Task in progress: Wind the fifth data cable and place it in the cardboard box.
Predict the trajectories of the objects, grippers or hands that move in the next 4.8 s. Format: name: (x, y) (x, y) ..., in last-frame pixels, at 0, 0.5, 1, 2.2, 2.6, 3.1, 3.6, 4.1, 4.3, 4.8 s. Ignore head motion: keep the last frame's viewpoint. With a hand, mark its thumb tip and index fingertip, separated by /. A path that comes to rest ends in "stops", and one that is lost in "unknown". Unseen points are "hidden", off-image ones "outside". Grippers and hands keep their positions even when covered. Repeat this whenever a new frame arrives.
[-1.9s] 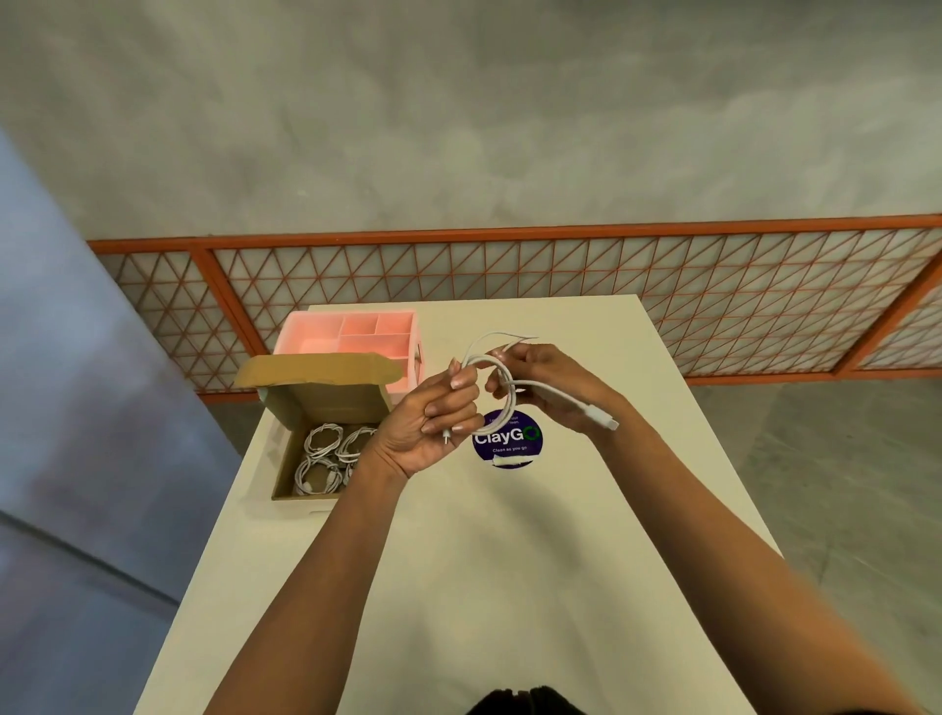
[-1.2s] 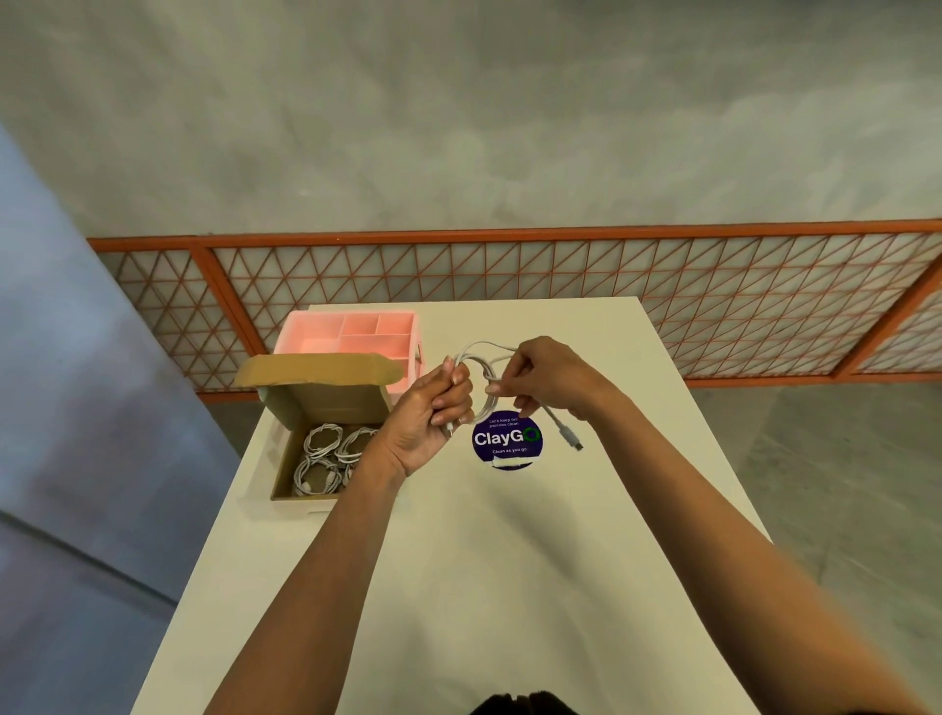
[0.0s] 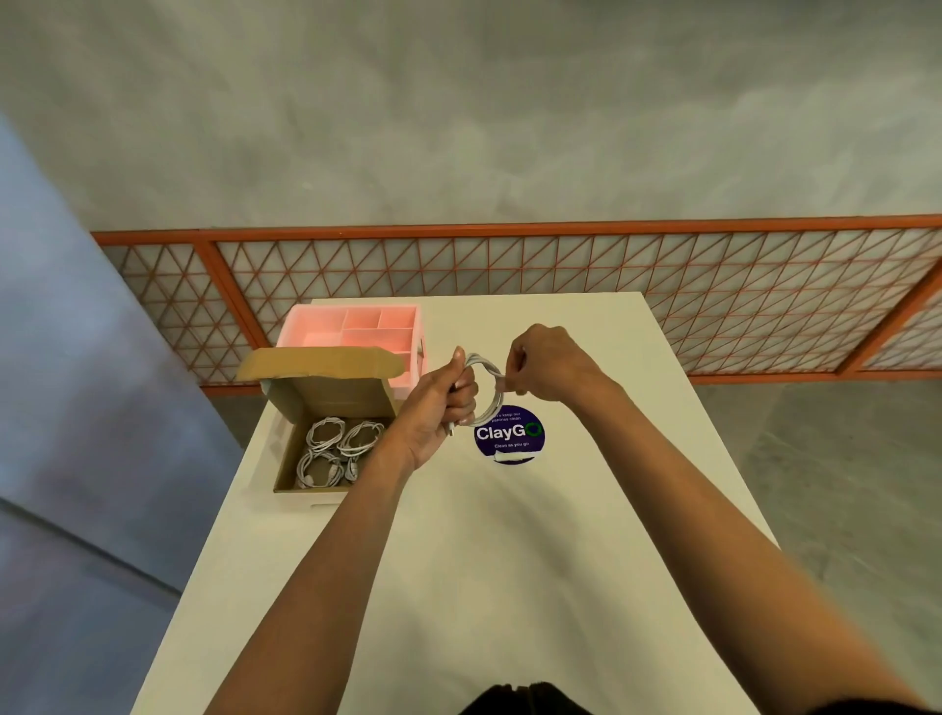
white data cable: (483, 386) (483, 385) (492, 391) (482, 382) (455, 366) (479, 381) (483, 384) (479, 378) stops
left hand: (462, 351)/(457, 387) (464, 350)/(458, 387) (466, 370)/(472, 398) (478, 350)/(483, 361) (443, 334)/(449, 339) (477, 352)/(484, 361) (482, 355)/(490, 361) (478, 349)/(484, 358) (476, 341)/(480, 351) (476, 348)/(481, 355)
right hand: (493, 384)/(509, 380) (491, 345)/(489, 356) (499, 347)/(502, 365) (556, 315)/(540, 350) (534, 350)/(514, 363) (544, 341)/(531, 349) (502, 363)/(507, 371) (500, 383)/(490, 381) (512, 384)/(491, 375) (478, 379)/(472, 383)

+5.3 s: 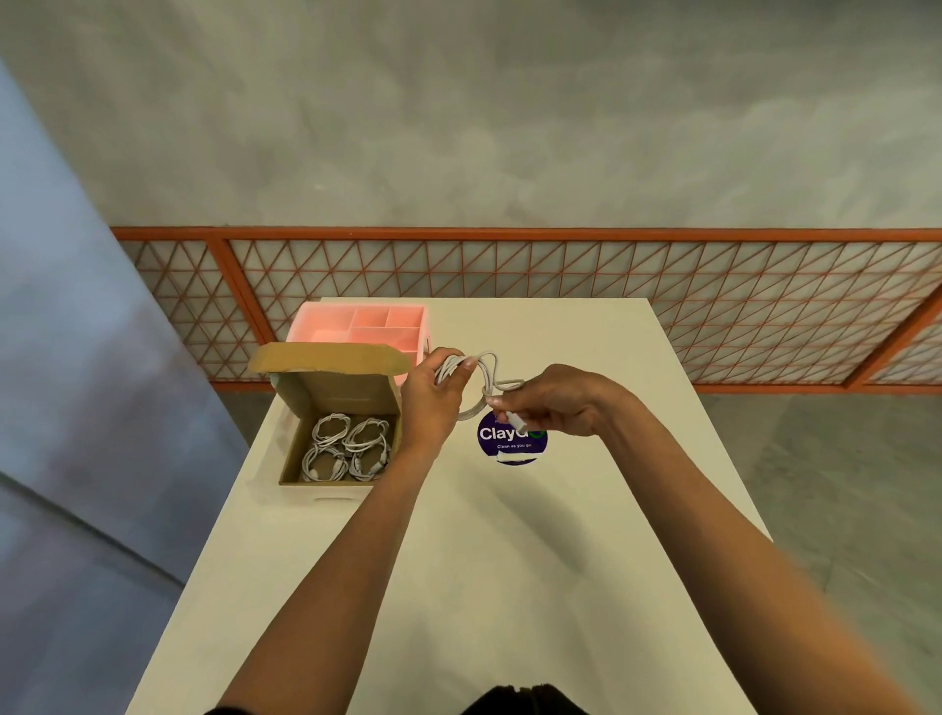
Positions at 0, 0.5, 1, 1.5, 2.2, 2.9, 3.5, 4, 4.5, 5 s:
white data cable: (474, 382) (481, 382) (477, 375) (472, 384) (466, 381) (492, 388) (482, 378) (459, 366) (492, 383) (490, 386)
left hand: (470, 357)/(471, 364) (483, 358)/(480, 366) (476, 360)/(473, 361) (475, 370)/(469, 371) (470, 355)/(470, 360) (493, 374)/(477, 378) (492, 362)/(494, 353) (461, 344)/(459, 337) (499, 364)/(498, 354) (502, 371)/(500, 361)
right hand: (485, 403)/(492, 406) (518, 398)/(509, 401) (515, 340)/(501, 365) (547, 303)/(545, 317) (494, 383)/(494, 391) (533, 355)/(530, 364) (598, 293)/(577, 338) (523, 392)/(509, 398) (537, 339)/(550, 346) (531, 338)/(542, 349)

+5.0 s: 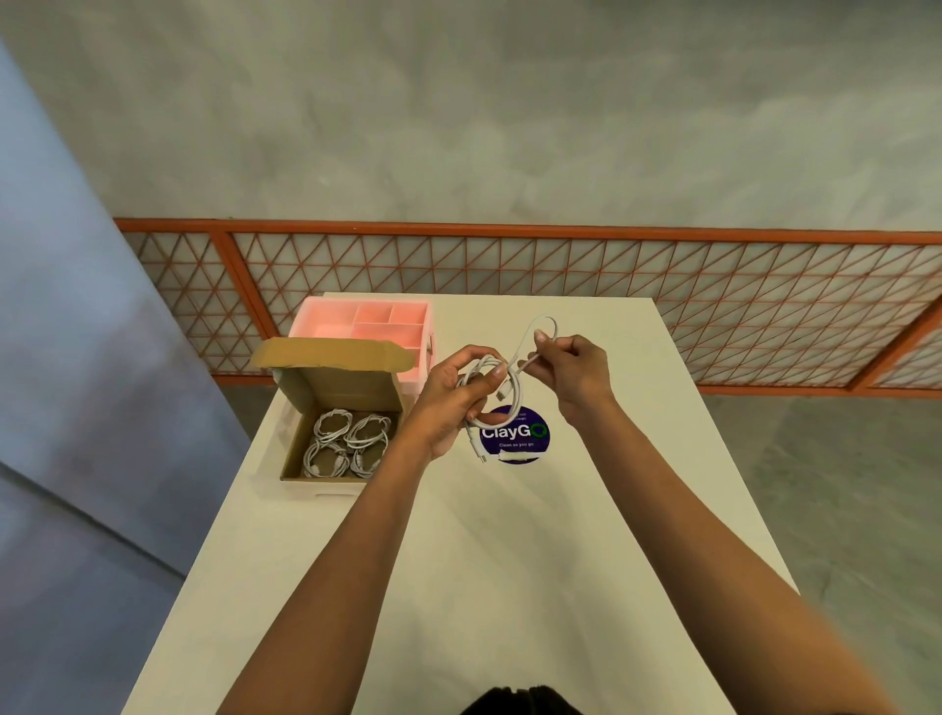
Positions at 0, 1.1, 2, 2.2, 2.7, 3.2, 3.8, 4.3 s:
white data cable: (495, 385) (477, 374) (457, 385) (470, 389) (475, 388) (468, 389) (467, 390) (488, 393)
left hand: (507, 370)/(505, 361) (482, 355)/(476, 351) (459, 360)/(451, 361) (473, 369)/(466, 363) (483, 365)/(484, 364) (476, 365)/(480, 358) (487, 378)/(482, 363) (500, 371)/(491, 364)
right hand: (536, 337)/(548, 348) (497, 411)/(496, 405) (539, 351)/(520, 366) (556, 331)/(540, 340) (541, 340)/(526, 357) (577, 355)/(562, 355) (572, 360)/(556, 359) (528, 366)/(515, 368)

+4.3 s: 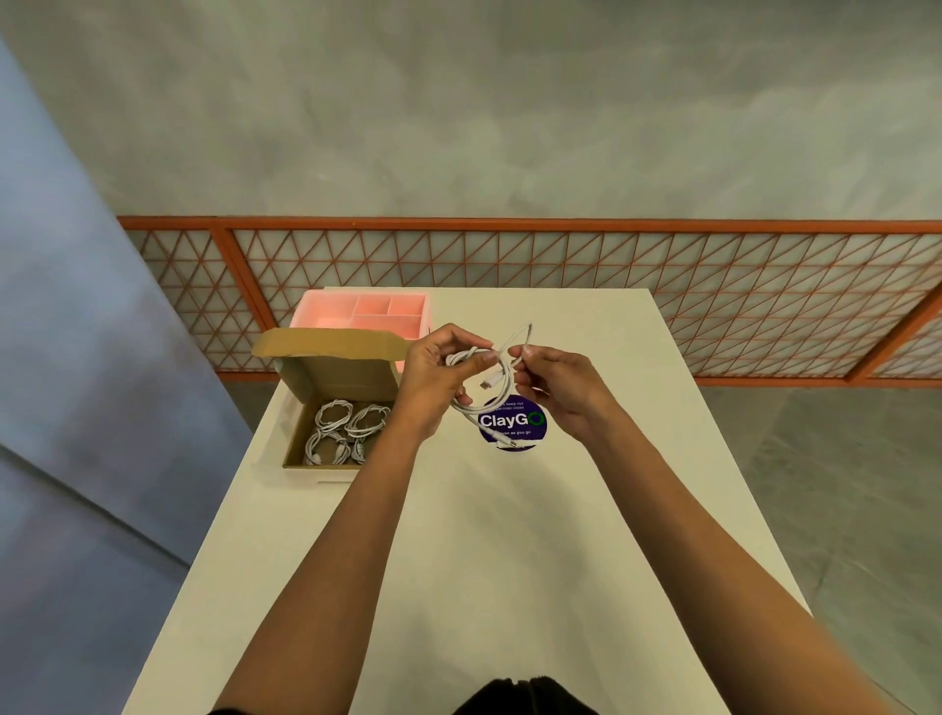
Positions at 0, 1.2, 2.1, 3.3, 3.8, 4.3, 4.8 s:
white data cable: (483, 377) (463, 386) (466, 371) (486, 371) (484, 367) (479, 375) (472, 377)
left hand: (494, 356)/(486, 349) (473, 366)/(468, 366) (470, 347)/(483, 347) (504, 352)/(503, 341) (496, 345)/(495, 336) (491, 352)/(486, 344) (482, 351)/(478, 348)
right hand: (522, 352)/(509, 354) (512, 401)/(498, 404) (542, 357)/(543, 378) (502, 363)/(498, 362) (485, 374)/(493, 355) (496, 399)/(482, 398) (511, 410)/(503, 414)

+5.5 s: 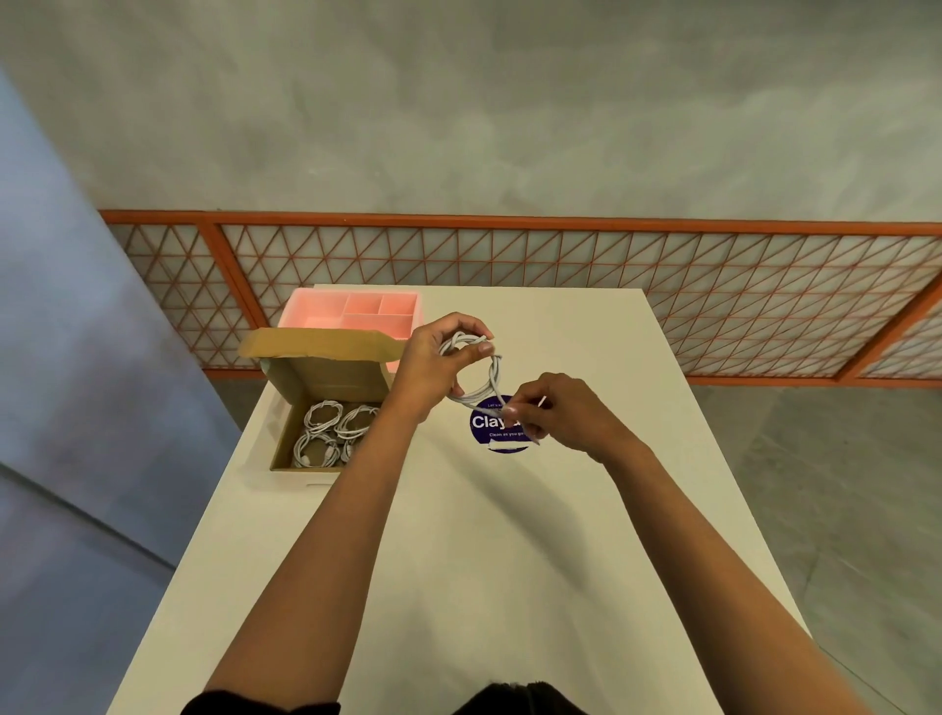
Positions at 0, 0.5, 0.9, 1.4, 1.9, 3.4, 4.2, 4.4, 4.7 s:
white data cable: (473, 370) (481, 367) (477, 361) (499, 355) (502, 362) (497, 387) (463, 391) (451, 394) (425, 417)
left hand: (488, 341)/(486, 333) (500, 341)/(500, 332) (493, 330)/(491, 323) (494, 344)/(470, 318) (483, 352)/(478, 343) (481, 377)/(492, 384) (435, 378)/(450, 383) (424, 378)/(442, 383) (407, 403)/(420, 406)
right hand: (507, 406)/(507, 419) (511, 389)/(510, 380) (502, 382)/(484, 373) (513, 368)/(511, 372) (515, 373)/(514, 379) (505, 400)/(499, 392) (482, 396)/(484, 386) (478, 393)/(475, 383) (452, 420)/(452, 412)

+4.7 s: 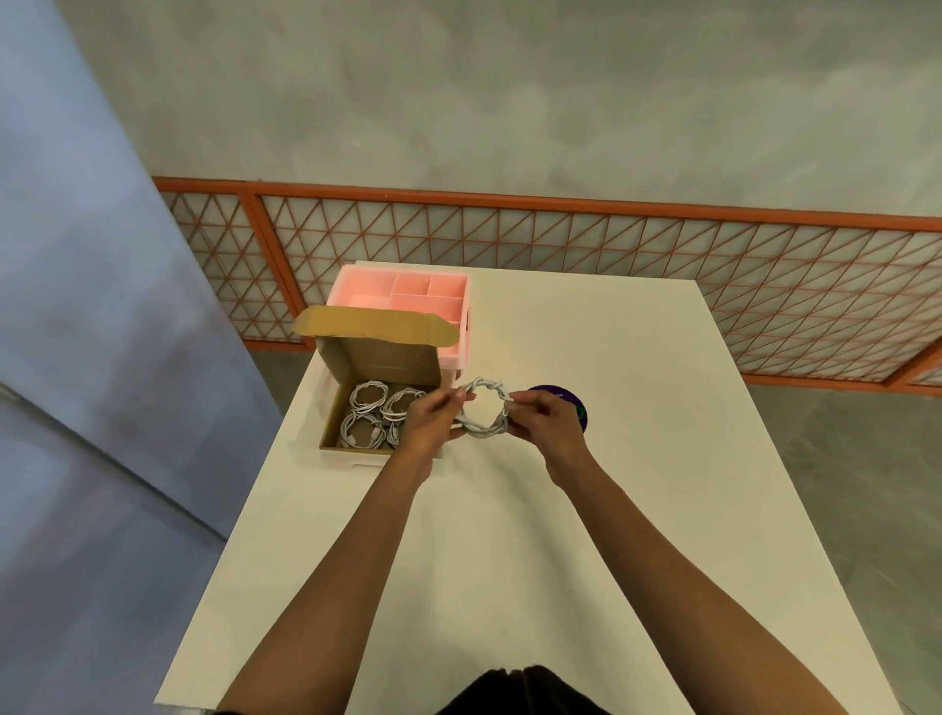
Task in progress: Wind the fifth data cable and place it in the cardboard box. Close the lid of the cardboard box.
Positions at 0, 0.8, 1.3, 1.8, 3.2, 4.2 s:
white data cable: (483, 407) (386, 404) (382, 407) (382, 407) hidden hidden
brown cardboard box with hinged lid: (380, 380) (380, 380) (380, 380) (373, 374) (378, 405) (381, 409)
left hand: (462, 391)/(474, 394) (373, 420)/(365, 404) (352, 397)/(348, 396) (314, 340)/(286, 300) (331, 438)/(322, 424) (338, 446)/(314, 445)
right hand: (509, 411)/(508, 402) (411, 397)/(401, 406) (427, 405)/(426, 401) (430, 340)/(449, 286) (413, 447)/(411, 409) (409, 440)/(416, 416)

